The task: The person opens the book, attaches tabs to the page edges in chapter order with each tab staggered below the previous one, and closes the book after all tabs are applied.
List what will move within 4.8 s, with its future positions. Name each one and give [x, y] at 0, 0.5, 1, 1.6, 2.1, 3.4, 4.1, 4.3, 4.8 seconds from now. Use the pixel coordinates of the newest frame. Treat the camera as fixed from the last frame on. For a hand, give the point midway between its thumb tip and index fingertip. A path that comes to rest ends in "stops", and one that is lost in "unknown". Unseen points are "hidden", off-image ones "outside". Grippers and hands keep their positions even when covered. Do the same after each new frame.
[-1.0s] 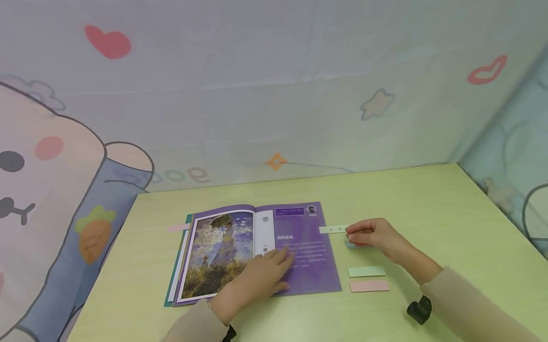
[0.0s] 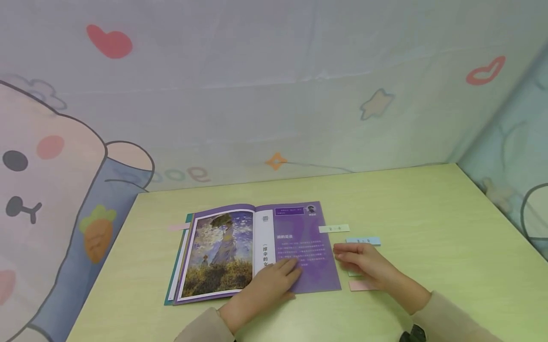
pale green labeled tab: [334, 228] [334, 228] [334, 225] [334, 225] [334, 230] [331, 210] [300, 189] [283, 186] [241, 181]
left hand: [296, 276] [296, 274] [295, 274] [295, 274] [294, 272] [298, 265] [285, 237] [271, 229] [245, 225]
right hand: [331, 245] [330, 245] [334, 241] [333, 242] [333, 246] [320, 237] [292, 226] [279, 228] [254, 236]

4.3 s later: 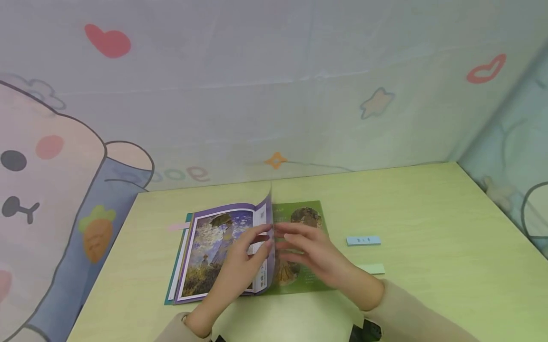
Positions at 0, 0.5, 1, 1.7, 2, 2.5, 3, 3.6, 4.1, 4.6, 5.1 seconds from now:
pale green labeled tab: [283, 186] [240, 181] [212, 190] [184, 209] [176, 220] [174, 232] [175, 237] [175, 243] stops
left hand: [271, 229] [244, 224] [221, 231] [196, 245] [189, 254] [186, 262] [185, 265] [187, 269] [187, 270] [220, 253] [257, 234]
right hand: [278, 227] [254, 236] [232, 254] [222, 269] [234, 265] [243, 262] [244, 265] [244, 269] [244, 273] [245, 275] [247, 278]

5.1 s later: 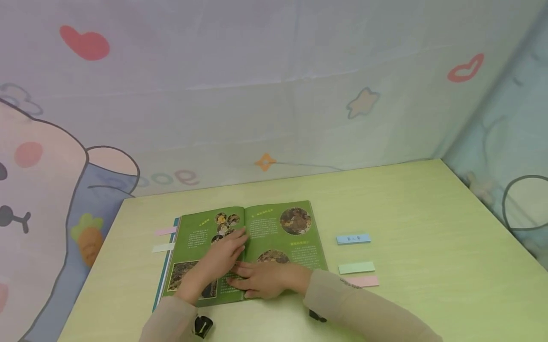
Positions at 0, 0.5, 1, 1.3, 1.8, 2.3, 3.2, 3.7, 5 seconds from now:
left hand: [247, 237] [245, 238] [246, 238] [245, 235] [245, 219] [245, 219] [245, 219] [246, 219] [267, 222]
right hand: [237, 282] [237, 281] [236, 282] [235, 280] [235, 273] [234, 277] [234, 276] [234, 273] [284, 248]

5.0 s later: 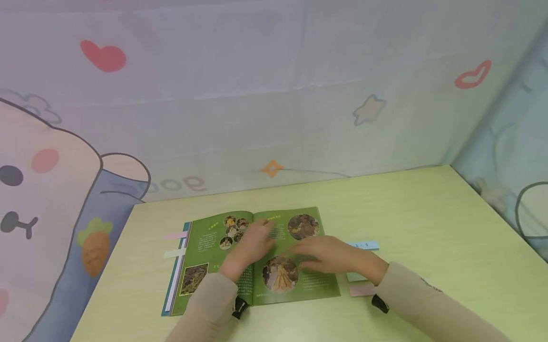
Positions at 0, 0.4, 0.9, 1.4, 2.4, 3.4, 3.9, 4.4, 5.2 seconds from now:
blue sticky tab pad: [362, 246] [362, 246] [362, 246] [357, 246] [360, 244] [358, 244] [358, 245] [356, 246] [351, 256]
blue labeled tab: [362, 245] [362, 245] [362, 245] [357, 245] [360, 243] [359, 243] [358, 244] [357, 245] [351, 255]
left hand: [275, 227] [290, 232] [309, 235] [321, 237] [342, 241] [344, 243] [342, 244] [341, 245] [335, 256]
right hand: [291, 253] [315, 252] [334, 248] [345, 242] [362, 239] [362, 244] [362, 245] [362, 245] [357, 255]

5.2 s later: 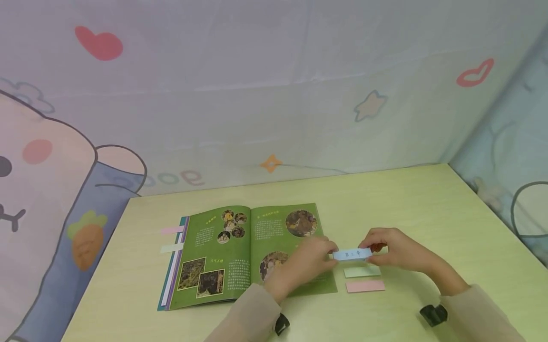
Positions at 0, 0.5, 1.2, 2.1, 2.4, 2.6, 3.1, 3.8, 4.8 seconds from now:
blue sticky tab pad: [353, 255] [346, 265] [340, 276] [338, 274] [339, 272] [338, 272] [339, 273] [338, 272] [337, 262]
blue labeled tab: [353, 254] [346, 264] [340, 275] [338, 273] [339, 271] [338, 271] [339, 272] [339, 271] [338, 263]
left hand: [332, 252] [326, 263] [322, 275] [321, 272] [320, 270] [320, 270] [320, 270] [321, 269] [321, 262]
right hand: [354, 252] [349, 262] [344, 271] [340, 262] [339, 261] [340, 262] [342, 265] [343, 267] [343, 260]

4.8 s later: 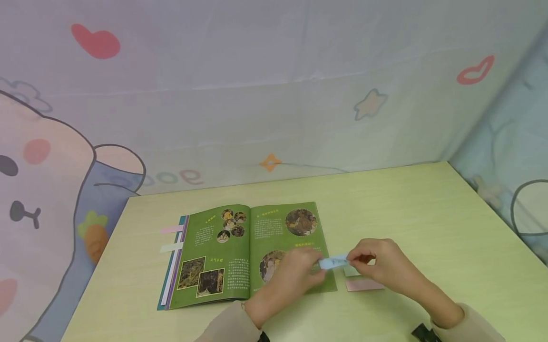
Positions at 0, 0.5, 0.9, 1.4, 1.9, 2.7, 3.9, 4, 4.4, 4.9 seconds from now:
blue sticky tab pad: [337, 261] [337, 258] [337, 257] [338, 255] [338, 253] [339, 253] [355, 246] [357, 247] [360, 252] [359, 252]
blue labeled tab: [337, 262] [336, 261] [334, 260] [334, 260] [333, 261] [335, 263] [356, 233] stops
left hand: [320, 261] [320, 259] [320, 258] [321, 256] [320, 255] [320, 254] [335, 245] [338, 245] [339, 250] [336, 252]
right hand: [343, 259] [342, 260] [341, 261] [340, 264] [340, 264] [343, 264] [362, 231] stops

